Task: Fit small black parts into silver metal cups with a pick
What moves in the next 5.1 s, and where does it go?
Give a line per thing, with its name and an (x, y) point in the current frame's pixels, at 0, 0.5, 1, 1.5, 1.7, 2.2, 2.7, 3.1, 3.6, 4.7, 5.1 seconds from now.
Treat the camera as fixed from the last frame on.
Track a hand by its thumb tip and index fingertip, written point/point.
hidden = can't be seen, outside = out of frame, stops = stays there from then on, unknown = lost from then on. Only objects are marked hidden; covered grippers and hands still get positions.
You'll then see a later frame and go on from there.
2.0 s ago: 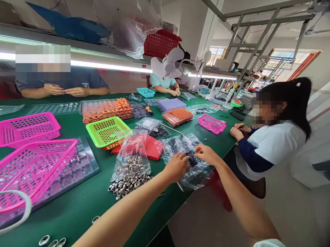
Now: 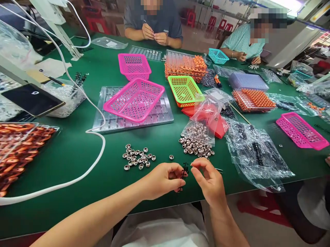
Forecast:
black plastic sprue of small parts: (183, 176) (211, 160) (181, 172) (181, 171) (185, 173) (193, 165) (181, 164) (184, 169) (186, 173) (177, 180) (178, 179)
left hand: (187, 185)/(184, 180) (183, 174)/(183, 161) (184, 172)/(183, 170) (186, 178)/(181, 173) (187, 190)/(183, 185) (183, 177)/(184, 182) (182, 164)/(180, 157) (184, 176)/(182, 176) (185, 177)/(185, 181) (183, 173)/(182, 176) (183, 173)/(182, 176)
right hand: (193, 170)/(193, 167) (213, 160)/(214, 161) (186, 187)/(184, 189) (193, 177)/(193, 171) (199, 164)/(195, 162) (196, 169)/(194, 167) (182, 178)/(183, 181) (191, 174)/(192, 172) (190, 170)/(191, 174) (193, 173)/(191, 175) (194, 172)/(193, 177)

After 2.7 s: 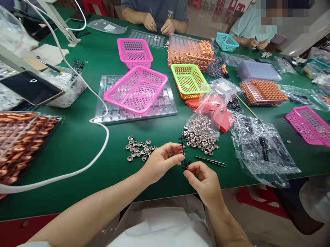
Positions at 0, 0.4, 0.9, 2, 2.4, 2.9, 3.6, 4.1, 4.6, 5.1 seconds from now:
black plastic sprue of small parts: (184, 156) (188, 162) (190, 166) (180, 172) (181, 171) (188, 164) (184, 173) (182, 169) (185, 165) (185, 165)
left hand: (186, 157)/(183, 150) (188, 168)/(186, 169) (188, 169)/(188, 173) (186, 166)/(185, 169) (186, 166)/(185, 169) (187, 168)/(186, 171) (191, 170)/(187, 173) (187, 165)/(187, 168) (187, 166)/(186, 168) (187, 167)/(186, 170)
right hand: (185, 171)/(186, 173) (194, 167)/(196, 165) (194, 163)/(195, 167) (196, 166)/(194, 167) (197, 165)/(196, 170) (193, 164)/(193, 164) (191, 166)/(191, 170) (197, 164)/(194, 168) (192, 166)/(191, 168) (188, 165)/(189, 169)

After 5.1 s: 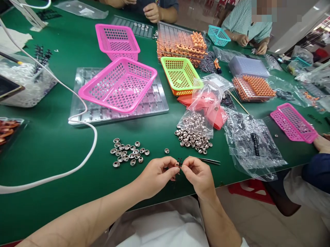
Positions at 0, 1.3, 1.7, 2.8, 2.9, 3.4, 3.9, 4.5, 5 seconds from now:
right hand: (182, 166)/(183, 171) (186, 170)/(184, 171) (184, 169)/(184, 174) (190, 170)/(187, 171) (185, 173)/(184, 174) (185, 171)/(185, 175) (179, 170)/(182, 173) (194, 165)/(192, 169) (193, 166)/(189, 167)

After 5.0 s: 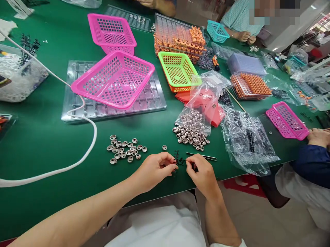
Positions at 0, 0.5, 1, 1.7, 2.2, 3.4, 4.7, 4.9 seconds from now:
black plastic sprue of small parts: (176, 163) (177, 162) (177, 163) (181, 161) (181, 161) (181, 185) (170, 184) (171, 182)
left hand: (179, 167)/(175, 166) (180, 168)/(175, 167) (179, 165)/(175, 165) (179, 169)/(178, 169) (177, 166)/(179, 168) (170, 172)/(184, 171) (179, 164)/(174, 165) (179, 163)/(174, 165)
right hand: (190, 162)/(186, 163) (187, 167)/(185, 167) (182, 170)/(181, 175) (183, 167)/(184, 171) (183, 166)/(182, 169) (182, 172)/(181, 176) (182, 173)/(182, 179) (186, 171)/(187, 177)

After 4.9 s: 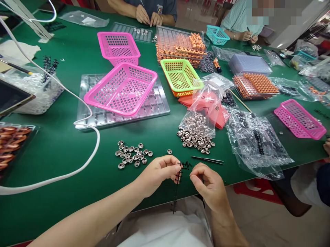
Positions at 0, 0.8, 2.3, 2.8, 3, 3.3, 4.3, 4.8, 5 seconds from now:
black plastic sprue of small parts: (177, 186) (179, 160) (177, 179) (171, 170) (173, 169) (173, 167) (176, 167) (175, 162) (177, 161)
metal tweezer-like pick: (207, 160) (207, 160) (208, 160) (215, 159) (206, 161) (206, 160) (200, 166) (215, 171) (210, 172)
left hand: (184, 167)/(179, 169) (175, 155)/(169, 156) (184, 172)/(182, 165) (174, 167)/(172, 163) (176, 164)/(174, 164) (177, 166)/(175, 162) (179, 164)/(173, 164) (168, 152)/(161, 154) (167, 152)/(161, 154)
right hand: (192, 175)/(193, 181) (192, 173)/(192, 176) (212, 162)/(211, 164) (208, 161)/(208, 159) (198, 161)/(198, 159) (198, 160)/(200, 156) (191, 165)/(193, 163) (207, 169)/(210, 167) (205, 171)/(207, 167)

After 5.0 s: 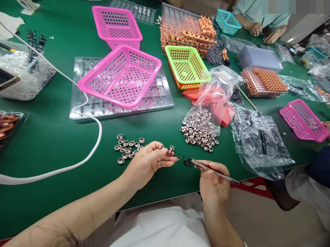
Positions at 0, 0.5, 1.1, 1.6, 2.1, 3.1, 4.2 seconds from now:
black plastic sprue of small parts: (180, 158) (184, 163) (182, 176) (175, 173) (152, 149) (160, 159) (167, 154)
metal tweezer-like pick: (216, 172) (217, 164) (204, 173) (217, 166) hidden hidden (219, 160)
silver metal cup: (172, 148) (172, 148) (172, 148) (172, 148) (172, 148) (172, 156) (174, 158)
left hand: (171, 149)/(163, 151) (177, 168)/(165, 165) (184, 187)/(185, 174) (180, 182)/(180, 171) (161, 144)/(159, 138) (172, 156)/(171, 154) (177, 160)/(176, 156)
right hand: (210, 170)/(212, 167) (207, 161)/(210, 158) (190, 173)/(192, 172) (204, 164)/(207, 160) (197, 151)/(188, 148) (178, 162)/(170, 159) (224, 156)/(204, 158)

